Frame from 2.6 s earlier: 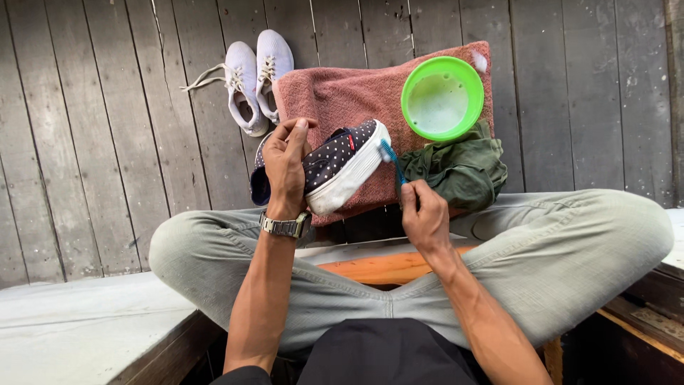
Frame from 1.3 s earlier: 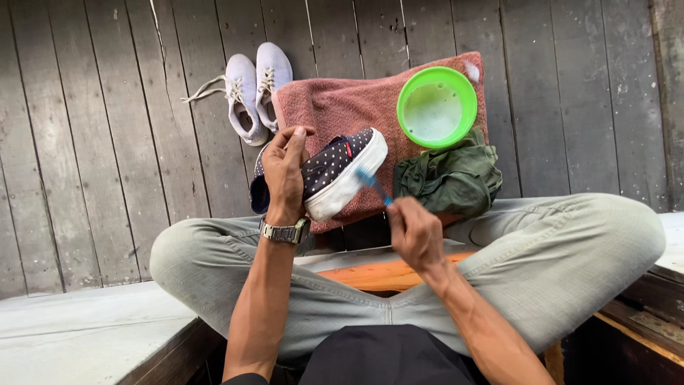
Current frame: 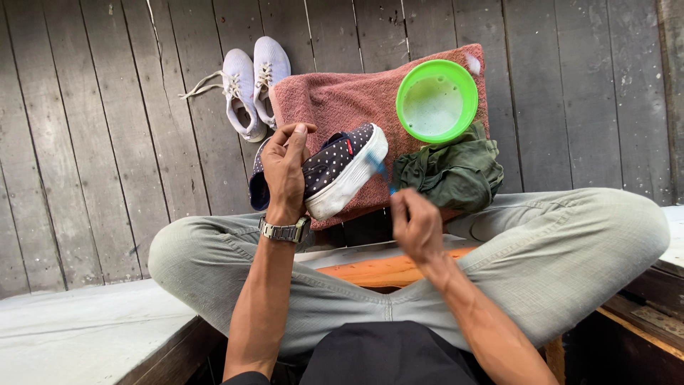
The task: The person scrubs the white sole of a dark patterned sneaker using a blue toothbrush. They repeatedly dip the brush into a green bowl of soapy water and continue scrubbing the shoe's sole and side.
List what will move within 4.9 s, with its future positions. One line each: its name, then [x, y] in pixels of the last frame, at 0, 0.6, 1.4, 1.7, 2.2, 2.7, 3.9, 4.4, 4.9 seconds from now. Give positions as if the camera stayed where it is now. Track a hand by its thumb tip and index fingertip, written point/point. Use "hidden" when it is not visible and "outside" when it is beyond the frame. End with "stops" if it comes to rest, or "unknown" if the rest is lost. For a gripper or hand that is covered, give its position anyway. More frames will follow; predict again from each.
blue toothbrush: [384, 175] [381, 182] [372, 206] [372, 213] [365, 221] [381, 187] [389, 171] [384, 176] [375, 182]
right hand: [394, 196]/[393, 205] [394, 203]/[394, 211] [388, 223]/[390, 225] [390, 228]/[396, 227] [384, 237]/[388, 232] [394, 204]/[390, 210] [396, 193]/[394, 202] [393, 195]/[390, 206] [385, 194]/[384, 207]

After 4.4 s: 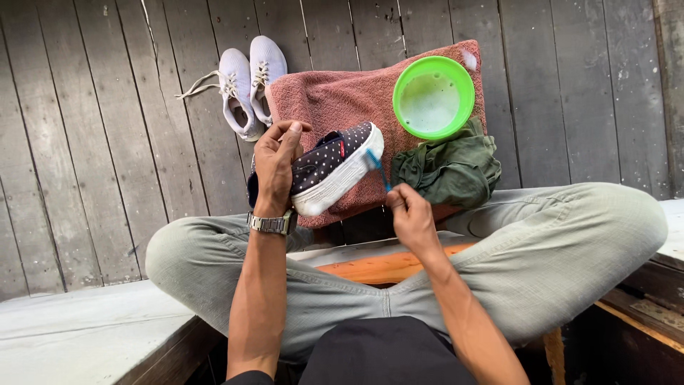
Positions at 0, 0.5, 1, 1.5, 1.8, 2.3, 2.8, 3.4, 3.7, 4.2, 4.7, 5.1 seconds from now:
blue toothbrush: [382, 172] [373, 178] [380, 165] [397, 153] [386, 154] [388, 154] [375, 167] [369, 184] [368, 186] [377, 183] [372, 192] [377, 199]
left hand: [299, 126]/[309, 127] [293, 117]/[302, 118] [294, 118]/[303, 118] [293, 119]/[302, 119] [292, 118]/[301, 118] [290, 116]/[298, 117] [291, 118]/[300, 119] [297, 124]/[306, 123] [301, 126]/[309, 125] [307, 128]/[316, 127] [304, 129]/[313, 128] [311, 129]/[320, 127]
right hand: [391, 191]/[388, 202] [383, 190]/[382, 203] [389, 180]/[387, 193] [405, 171]/[393, 183] [393, 169]/[383, 183] [398, 172]/[393, 184] [383, 183]/[382, 194] [378, 200]/[378, 209] [379, 203]/[377, 212] [388, 202]/[384, 212] [384, 212]/[381, 221] [389, 221]/[387, 224]

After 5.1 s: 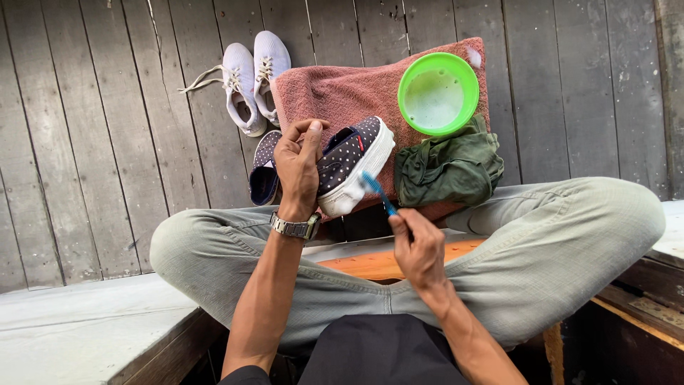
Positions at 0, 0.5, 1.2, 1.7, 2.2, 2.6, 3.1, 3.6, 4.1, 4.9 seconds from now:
dark polka-dot sneaker with white sole: [353, 166] [352, 165] [360, 158] [363, 155] [363, 156] [363, 153] [361, 156] [354, 157] [340, 160] [331, 159]
blue toothbrush: [382, 195] [379, 206] [396, 189] [386, 199] [402, 190] [375, 216] [389, 194] [381, 191] [369, 186] [366, 172]
left hand: [318, 123]/[328, 121] [316, 123]/[325, 120] [328, 106]/[336, 104] [329, 104]/[334, 102] [326, 104]/[332, 103] [326, 106]/[333, 106] [322, 108]/[326, 106] [311, 112]/[317, 110] [296, 119]/[303, 120] [288, 125]/[293, 121]
right hand: [393, 217]/[391, 220] [393, 224]/[394, 226] [409, 210]/[413, 206] [411, 218]/[418, 210] [426, 209]/[430, 205] [402, 236]/[405, 221] [411, 216]/[410, 207] [398, 210]/[390, 210] [387, 203]/[384, 204] [379, 188]/[385, 197]

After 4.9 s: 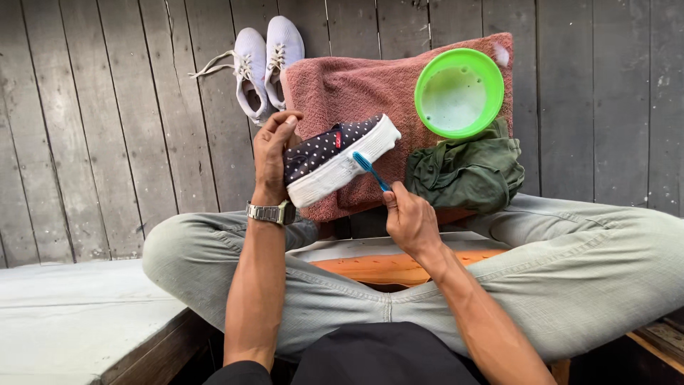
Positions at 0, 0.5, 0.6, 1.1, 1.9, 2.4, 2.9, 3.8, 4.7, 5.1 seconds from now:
blue toothbrush: [374, 174] [373, 166] [384, 158] [383, 164] [385, 163] [423, 141] [390, 160] [396, 152] [398, 150] [400, 146]
left hand: [295, 122]/[301, 117] [286, 115]/[293, 111] [287, 118]/[295, 114] [292, 118]/[299, 113] [291, 116]/[297, 112] [291, 112]/[297, 109] [286, 111]/[294, 108] [290, 113]/[298, 109] [287, 107]/[292, 103] [286, 110]/[292, 106]
right hand: [387, 192]/[392, 202] [388, 183]/[393, 193] [399, 177]/[399, 192] [396, 185]/[397, 198] [399, 182]/[399, 203] [428, 167]/[416, 184] [395, 181]/[387, 202] [408, 174]/[400, 195] [412, 172]/[407, 189] [412, 168]/[411, 185]

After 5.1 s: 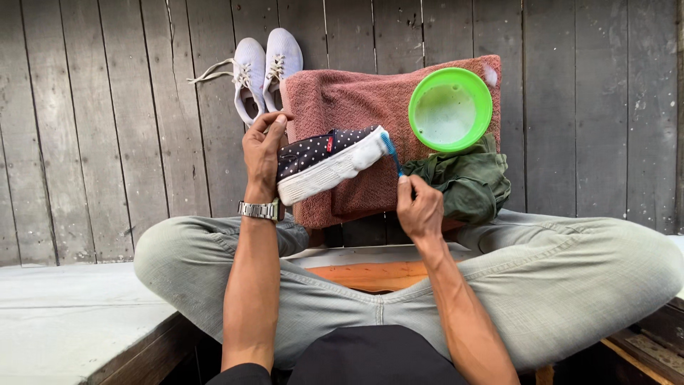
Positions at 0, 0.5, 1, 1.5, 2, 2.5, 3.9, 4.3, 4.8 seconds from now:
blue toothbrush: [394, 157] [394, 158] [397, 155] [400, 154] [400, 154] [392, 158] [369, 184] [384, 173] [374, 182]
left hand: [286, 119]/[292, 115] [288, 119]/[293, 114] [288, 119]/[290, 113] [288, 121]/[291, 115] [288, 119]/[292, 111] [288, 118]/[293, 111] [295, 130]/[304, 126] stops
right hand: [405, 178]/[404, 195] [404, 177]/[403, 197] [407, 174]/[401, 196] [406, 172]/[404, 195] [407, 175]/[408, 197] [403, 179]/[398, 197] [383, 207]/[383, 219] [399, 196]/[391, 208] [386, 206]/[388, 216]

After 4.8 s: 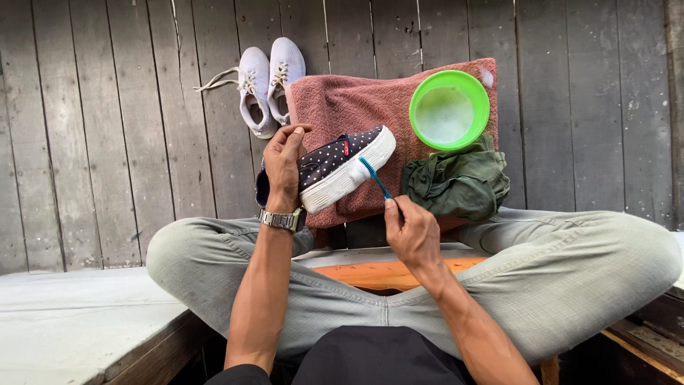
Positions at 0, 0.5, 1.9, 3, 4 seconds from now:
blue toothbrush: [377, 180] [375, 184] [355, 204] [369, 191] [366, 210]
right hand: [390, 202]/[391, 212] [388, 208]/[386, 220] [374, 223]/[376, 233] [387, 212]/[388, 222] [383, 229]/[388, 227]

